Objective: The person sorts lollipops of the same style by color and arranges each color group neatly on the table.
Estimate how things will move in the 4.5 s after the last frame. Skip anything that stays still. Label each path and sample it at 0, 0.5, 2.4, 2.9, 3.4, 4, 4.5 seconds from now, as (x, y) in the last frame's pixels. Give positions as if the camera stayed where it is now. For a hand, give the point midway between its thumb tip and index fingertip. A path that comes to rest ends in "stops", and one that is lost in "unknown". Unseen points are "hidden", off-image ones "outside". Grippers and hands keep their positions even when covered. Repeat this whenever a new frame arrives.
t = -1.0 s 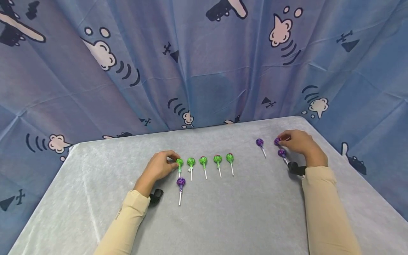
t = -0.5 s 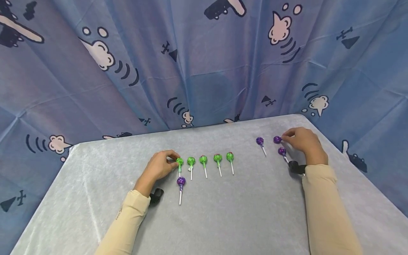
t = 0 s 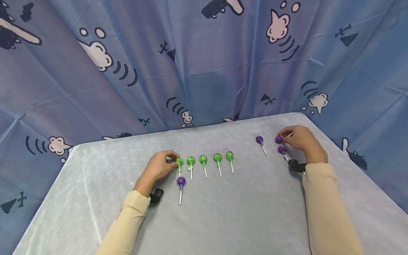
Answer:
purple lollipop: (282, 139) (281, 138) (285, 141) (285, 140) (286, 136) (273, 135) (265, 135)
right hand: (287, 138) (285, 138) (291, 137) (291, 134) (291, 129) (278, 128) (269, 128)

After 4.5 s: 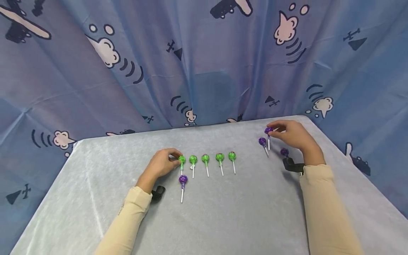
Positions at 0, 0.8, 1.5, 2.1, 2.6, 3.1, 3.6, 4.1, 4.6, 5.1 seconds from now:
purple lollipop: (268, 137) (258, 140) (249, 141) (236, 146) (226, 151) (216, 159) (210, 166) (201, 174) (197, 180) (195, 184)
right hand: (273, 130) (263, 134) (254, 135) (242, 140) (231, 146) (221, 153) (215, 160) (206, 168) (202, 174) (201, 178)

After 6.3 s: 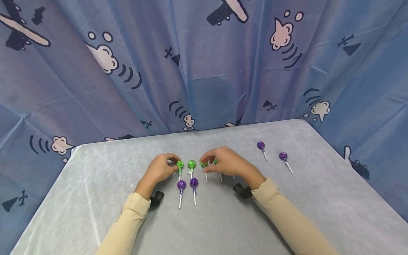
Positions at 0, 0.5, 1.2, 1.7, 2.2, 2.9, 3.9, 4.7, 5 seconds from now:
right hand: (209, 167) (242, 141) (263, 141) (265, 142) (268, 144) (274, 144) (275, 146) (274, 145) (271, 145)

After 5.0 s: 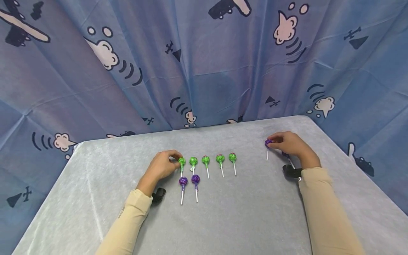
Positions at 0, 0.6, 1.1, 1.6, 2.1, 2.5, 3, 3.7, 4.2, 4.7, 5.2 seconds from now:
purple lollipop: (268, 147) (268, 147) (267, 143) (259, 142) (244, 151) (231, 158) (221, 167) (214, 174) (211, 181) stops
right hand: (274, 142) (273, 141) (271, 137) (264, 136) (248, 145) (236, 153) (226, 160) (218, 168) (215, 175) stops

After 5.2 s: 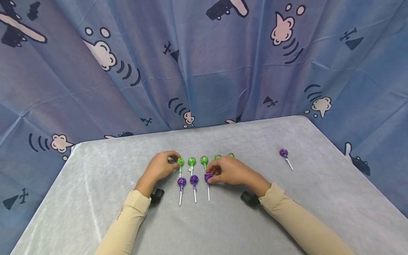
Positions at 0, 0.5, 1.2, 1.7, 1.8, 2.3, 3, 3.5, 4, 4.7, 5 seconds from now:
purple lollipop with red mark on stick: (286, 157) (286, 157) (286, 157) (286, 157) (286, 157) (286, 157) (286, 158) (291, 156) stops
right hand: (214, 178) (214, 178) (217, 176) (238, 161) (246, 158) (283, 147) (285, 150) (291, 150) (296, 151) stops

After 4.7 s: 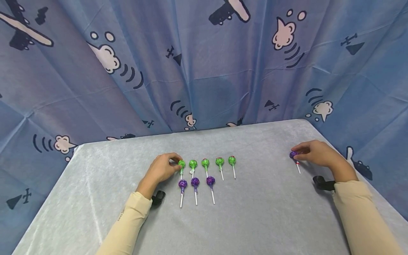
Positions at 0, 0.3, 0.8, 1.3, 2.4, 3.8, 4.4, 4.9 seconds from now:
purple lollipop with red mark on stick: (296, 160) (295, 160) (287, 157) (277, 156) (251, 163) (229, 181) (228, 184) (228, 186)
right hand: (299, 155) (297, 155) (290, 152) (280, 151) (256, 157) (232, 175) (231, 177) (233, 179)

